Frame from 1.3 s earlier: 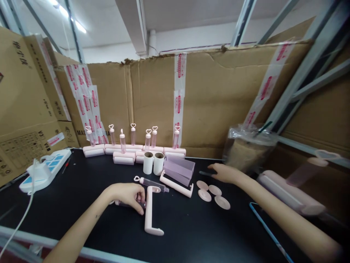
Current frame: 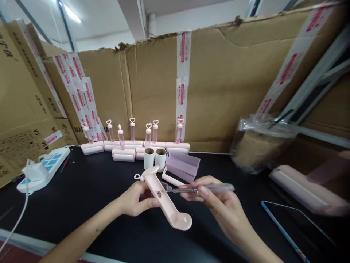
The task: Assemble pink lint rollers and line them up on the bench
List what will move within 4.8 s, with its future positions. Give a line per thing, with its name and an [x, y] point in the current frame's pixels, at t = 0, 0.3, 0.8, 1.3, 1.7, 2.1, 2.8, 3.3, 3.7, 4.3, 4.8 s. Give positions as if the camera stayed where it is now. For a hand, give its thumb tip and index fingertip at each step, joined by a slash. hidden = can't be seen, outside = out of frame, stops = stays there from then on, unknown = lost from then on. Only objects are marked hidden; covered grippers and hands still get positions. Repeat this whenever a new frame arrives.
clear-handled screwdriver: [205, 188] [199, 188] [200, 191] [223, 192] [178, 217] [197, 202] [190, 198] [181, 194] [181, 195] [250, 177] [240, 179]
pink roller frame: [166, 201] [165, 201] [163, 203] [163, 196] [162, 195] [180, 196] [175, 189] [170, 189] [171, 189] [177, 200] [177, 200]
left hand: [160, 203]/[161, 195] [160, 204]/[161, 197] [160, 205]/[160, 200] [161, 198]/[160, 193] [163, 199]/[161, 193] [156, 200]/[155, 196] [147, 196]/[150, 191] [153, 199]/[156, 191] [156, 201]/[159, 188] [157, 211]/[154, 189] [155, 200]/[153, 185]
right hand: [198, 185]/[192, 185] [198, 186]/[192, 185] [196, 191]/[192, 190] [225, 182]/[217, 189] [171, 209]/[168, 201] [194, 200]/[194, 201] [191, 196]/[186, 196] [185, 193]/[178, 188] [182, 193]/[177, 185] [241, 162]/[227, 164] [225, 170]/[228, 171]

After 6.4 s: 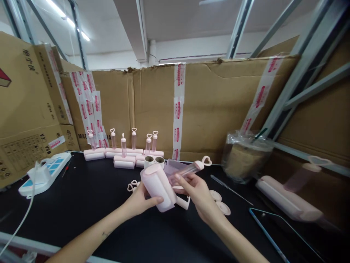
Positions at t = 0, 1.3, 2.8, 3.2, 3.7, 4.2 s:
pink roller frame: [166, 184] [204, 168] [163, 184] [156, 216] [154, 225] [161, 227]
clear purple handle with heart loop: [189, 170] [231, 166] [172, 200] [166, 240] [160, 247] [169, 250]
translucent purple roller cover: [156, 190] [133, 167] [135, 170] stops
white adhesive roll: [157, 188] [191, 169] [151, 181] [151, 204] [150, 213] [157, 216]
left hand: [161, 197]/[157, 179] [129, 169]/[122, 159] [155, 187]/[155, 170] [165, 196]/[165, 192] [163, 209]/[163, 207] [170, 210]/[170, 210]
right hand: [176, 173]/[176, 174] [217, 163]/[213, 164] [180, 189]/[174, 176] [170, 192]/[167, 190] [168, 208]/[169, 205] [173, 207]/[175, 203]

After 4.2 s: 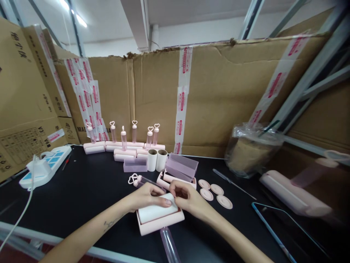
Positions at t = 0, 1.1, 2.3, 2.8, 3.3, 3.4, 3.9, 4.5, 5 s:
pink roller frame: [162, 221] [188, 199] [178, 230] [179, 225] stops
clear purple handle with heart loop: [170, 246] [208, 234] [203, 234] [208, 235] stops
white adhesive roll: [157, 210] [142, 183] [148, 178] [156, 189] [158, 191] [159, 192] [156, 185] [154, 181] [158, 178]
round pink end cap: hidden hidden hidden [168, 189] [170, 192] [171, 193] [208, 168] [200, 174] [201, 174]
left hand: [172, 205]/[171, 204] [153, 179]/[153, 172] [156, 183]/[153, 168] [162, 199]/[165, 181] [163, 200]/[168, 185] [164, 201]/[168, 186] [162, 194]/[163, 176] [159, 188]/[157, 168] [150, 171]/[147, 161]
right hand: [175, 201]/[176, 198] [190, 176]/[184, 177] [168, 192]/[167, 196] [169, 192]/[164, 181] [173, 198]/[170, 188] [174, 199]/[169, 189] [203, 170]/[205, 169] [203, 171]/[203, 174] [173, 184]/[171, 178]

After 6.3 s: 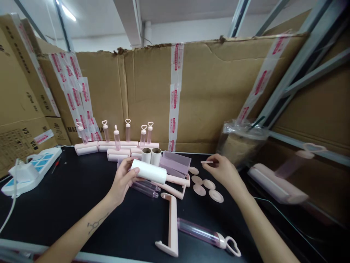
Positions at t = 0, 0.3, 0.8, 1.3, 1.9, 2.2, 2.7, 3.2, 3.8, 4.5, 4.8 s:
clear-handled screwdriver: [221, 176] [221, 176] [221, 176] [221, 176] [221, 176] [221, 176] [214, 171] [216, 155] [190, 174] stops
pink roller frame: [173, 224] [173, 224] [173, 224] [173, 224] [170, 202] [156, 176] [149, 171] [152, 184] [157, 191] stops
clear purple handle with heart loop: [205, 235] [205, 235] [205, 235] [205, 235] [196, 224] [153, 208] [130, 198] [137, 177] [139, 184] stops
white adhesive roll: [149, 172] [135, 161] [103, 153] [112, 161] stops
round pink end cap: [207, 162] [205, 171] stops
left hand: [138, 167]/[136, 158] [130, 159]/[124, 148] [109, 151]/[103, 141] [116, 159]/[111, 148] [150, 200]/[156, 182] [150, 184]/[159, 177] [146, 179]/[148, 171] [150, 188]/[145, 163] [151, 189]/[154, 184] [151, 191]/[155, 181] [152, 193]/[156, 185]
right hand: [204, 163]/[206, 163] [203, 171]/[206, 173] [206, 165]/[205, 166] [184, 195]/[179, 199] [178, 215]/[176, 207] [159, 197]/[157, 189] [213, 170]/[216, 171] [213, 156]/[215, 156] [183, 174]/[183, 172] stops

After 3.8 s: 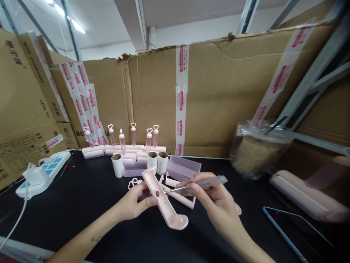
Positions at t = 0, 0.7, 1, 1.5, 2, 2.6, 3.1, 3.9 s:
clear-handled screwdriver: [200, 183] [196, 182] [197, 183] [191, 183] [228, 198] [209, 219] [185, 191] [182, 193]
pink roller frame: [163, 201] [162, 199] [163, 202] [161, 206] [159, 193] [182, 206] [175, 184] [172, 184]
clear purple handle with heart loop: [143, 193] [144, 194] [145, 196] [144, 197] [143, 193] [141, 207] [146, 210] [148, 198]
left hand: [157, 198]/[160, 192] [157, 199]/[161, 189] [158, 202]/[162, 193] [159, 203]/[164, 197] [158, 195]/[159, 187] [143, 212]/[150, 208] [148, 214]/[159, 207] [147, 206]/[157, 198]
right hand: [192, 183]/[192, 181] [191, 180]/[192, 181] [190, 181]/[191, 182] [186, 181]/[187, 182] [197, 189]/[194, 183] [204, 215]/[195, 214] [193, 187]/[178, 181] [184, 190]/[176, 180]

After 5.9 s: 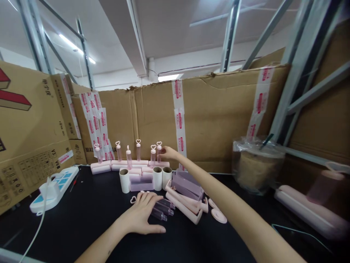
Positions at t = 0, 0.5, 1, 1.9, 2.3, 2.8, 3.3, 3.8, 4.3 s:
pink lint roller with heart handle: hidden [175, 142] [170, 212] [161, 234] [162, 222] [163, 226] [165, 221] [161, 203] [162, 214]
translucent purple roller cover: hidden [170, 150] [173, 195] [188, 234] [194, 171] [187, 175] stops
left hand: [164, 233]/[164, 198] [164, 220]/[161, 192] [156, 198]/[172, 205] [160, 227]/[161, 205] [158, 213]/[159, 197] [161, 218]/[161, 203] [164, 216]/[160, 201] [158, 201]/[157, 187] [157, 200]/[157, 195]

